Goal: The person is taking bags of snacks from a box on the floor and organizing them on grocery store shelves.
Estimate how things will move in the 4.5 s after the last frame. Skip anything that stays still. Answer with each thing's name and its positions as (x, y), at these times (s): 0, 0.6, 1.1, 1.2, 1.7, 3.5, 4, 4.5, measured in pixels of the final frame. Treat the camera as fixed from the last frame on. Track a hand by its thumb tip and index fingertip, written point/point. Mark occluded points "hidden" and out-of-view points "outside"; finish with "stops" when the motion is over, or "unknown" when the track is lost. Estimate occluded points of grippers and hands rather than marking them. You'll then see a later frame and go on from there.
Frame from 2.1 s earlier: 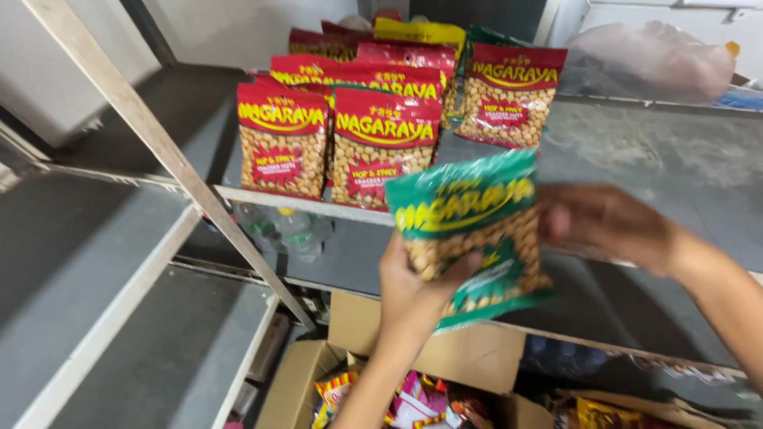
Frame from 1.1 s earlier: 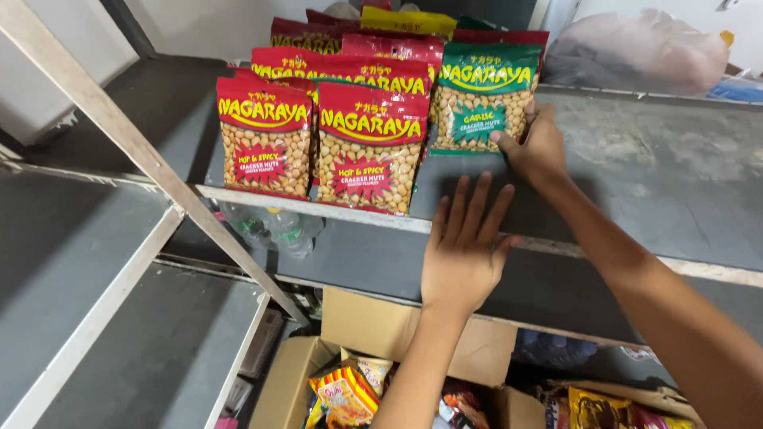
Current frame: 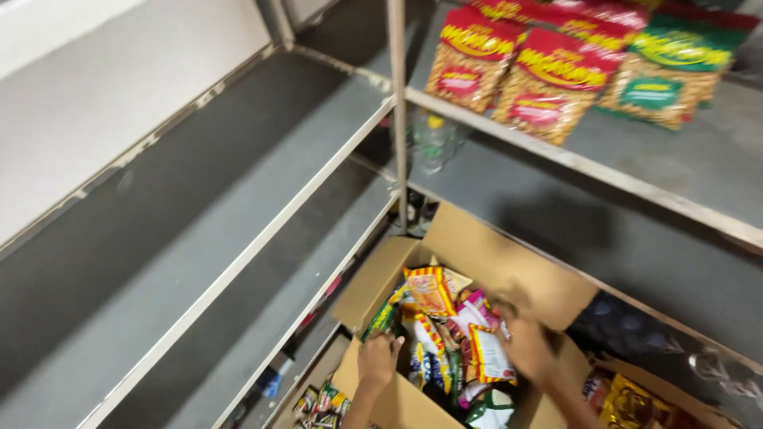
green Nagaraya garlic nuts bag: (384, 317) (384, 317) (380, 331) (385, 334) (397, 344) outside outside (605, 336)
left hand: (403, 341)/(396, 347) (388, 373)/(369, 348) (381, 380)/(368, 351) (381, 382)/(369, 354) (386, 389)/(366, 353) (567, 397)/(575, 386) (504, 353)/(513, 383) (535, 231)/(533, 266)
right hand: (499, 326)/(497, 307) (405, 350)/(404, 334) (392, 337)/(401, 316) (400, 340)/(405, 324) (435, 368)/(432, 358) unknown

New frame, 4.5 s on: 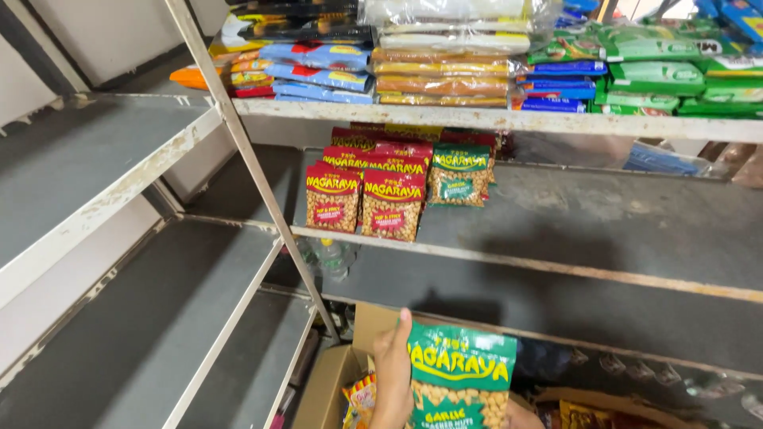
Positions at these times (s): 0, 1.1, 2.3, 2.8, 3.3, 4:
green Nagaraya garlic nuts bag: (460, 384) (470, 164) (466, 165) (463, 178) (468, 189) hidden
magenta snack bag: (430, 394) (430, 394) hidden hidden hidden (410, 390)
left hand: (407, 314)/(418, 342) (477, 225)/(459, 203) (470, 226)/(455, 205) (472, 234)/(464, 214) (472, 276)/(464, 228) outside

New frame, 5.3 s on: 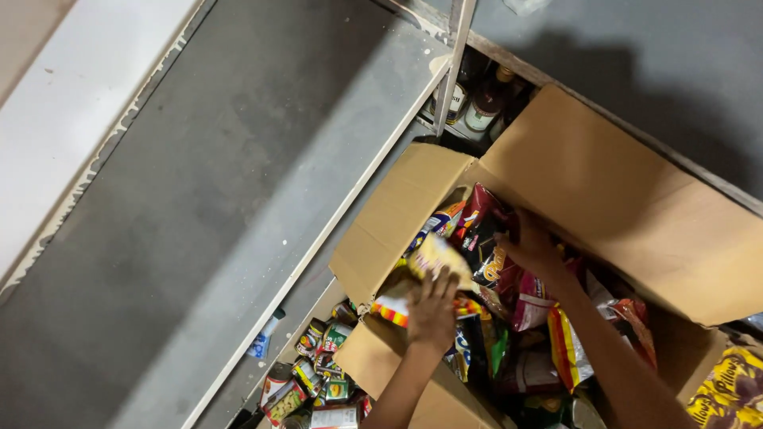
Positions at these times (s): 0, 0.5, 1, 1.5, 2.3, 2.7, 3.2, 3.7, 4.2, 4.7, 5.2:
yellow Boy Bawang Cornick bag: (460, 352) (460, 352) (460, 352) (460, 352) (460, 352) (460, 352) (470, 344) (481, 336) (389, 345) (377, 394) outside
orange Boy Bawang Chichacorn bag: hidden hidden hidden hidden hidden hidden hidden hidden hidden (503, 336) outside
cream potato fries bag: (439, 260) (433, 274) stops
black snack bag: (489, 256) (479, 298) (495, 370) (515, 343) (529, 312) (545, 274) (525, 276) (525, 276) (525, 276) hidden hidden
magenta snack bag: (532, 298) (532, 298) (583, 360) (575, 351) (567, 342) stops
left hand: (452, 314)/(455, 273) (440, 327)/(427, 308) (444, 332)/(435, 321) (440, 331)/(434, 318) (441, 328)/(433, 319) (440, 328)/(434, 319) (438, 328)/(432, 318) (476, 386)/(459, 312) (371, 358)/(372, 342) (361, 383)/(346, 360) outside
right hand: (499, 239)/(512, 205) (482, 295)/(496, 257) (501, 392)/(510, 342) (538, 340)/(558, 310) (495, 354)/(488, 334) (524, 310)/(522, 301) (460, 349)/(463, 344) (513, 310)/(504, 318) (454, 322)/(472, 308) (533, 326)/(552, 321) outside

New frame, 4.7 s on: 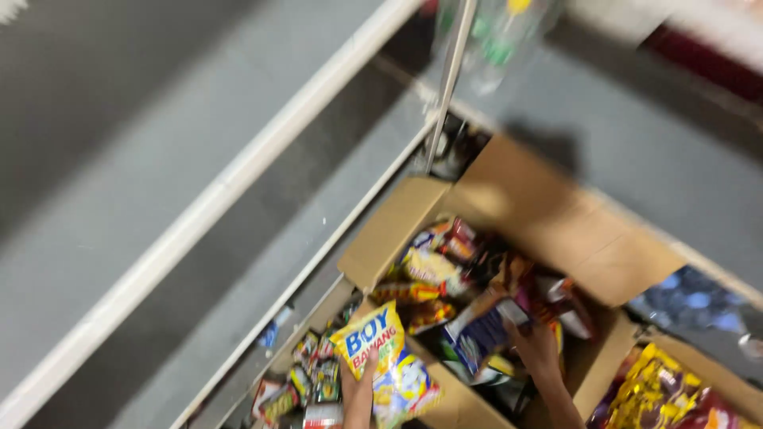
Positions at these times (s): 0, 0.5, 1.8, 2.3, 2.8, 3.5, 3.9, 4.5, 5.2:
yellow Boy Bawang Cornick bag: (384, 363) (472, 374) hidden hidden hidden hidden hidden outside outside
orange Boy Bawang Chichacorn bag: (483, 331) outside hidden hidden hidden hidden hidden outside outside
left hand: (374, 349)/(360, 338) (443, 402)/(474, 382) outside outside unknown
right hand: (506, 322)/(520, 320) outside outside outside unknown

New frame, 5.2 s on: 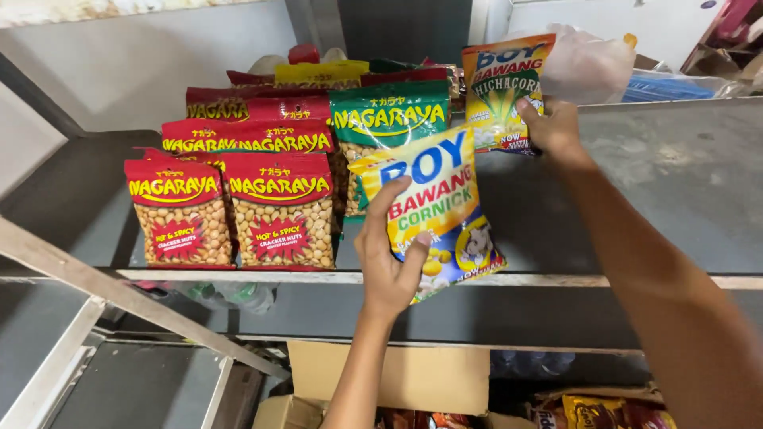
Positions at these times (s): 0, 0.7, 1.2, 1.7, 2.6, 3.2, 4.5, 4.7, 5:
yellow Boy Bawang Cornick bag: (429, 214) (439, 214) (453, 194) (488, 96) (509, 168) hidden hidden hidden hidden
orange Boy Bawang Chichacorn bag: (505, 95) (488, 98) (506, 100) hidden hidden hidden hidden hidden hidden
left hand: (420, 231)/(395, 182) (425, 230)/(411, 179) (440, 206)/(422, 148) (497, 181)/(493, 126) (508, 227)/(498, 193) outside outside outside outside
right hand: (520, 100)/(519, 108) (519, 86)/(540, 73) (499, 210)/(467, 195) (496, 131)/(492, 119) (529, 208)/(557, 162) outside outside outside outside

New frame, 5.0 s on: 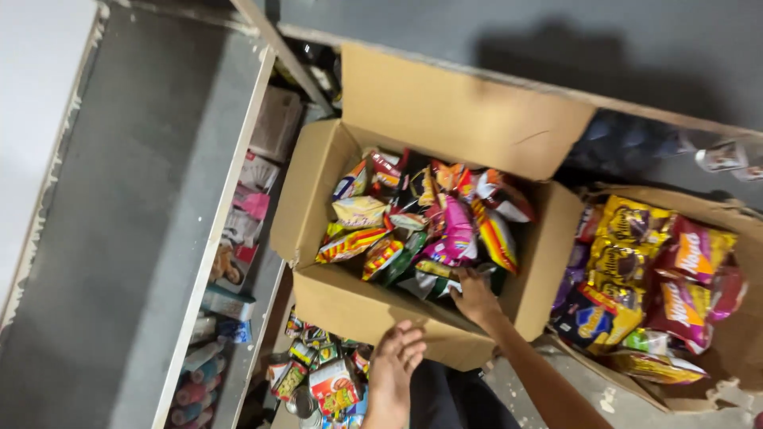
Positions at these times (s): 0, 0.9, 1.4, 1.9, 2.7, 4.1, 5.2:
orange Boy Bawang Chichacorn bag: (351, 182) (351, 182) (351, 182) (351, 182) (351, 182) (378, 330) (325, 327)
magenta snack bag: (455, 230) (459, 191) (452, 202) stops
left hand: (397, 334)/(408, 325) (352, 312)/(360, 305) (349, 313)/(356, 306) (343, 311)/(351, 304) (353, 309)/(362, 304) (374, 344)/(371, 313) (318, 321)/(303, 306)
right hand: (449, 286)/(453, 270) (450, 234)/(453, 200) (444, 298)/(443, 270) (377, 227)/(373, 195) (425, 221)/(420, 196) (415, 374)/(424, 340) (454, 276)/(464, 257)

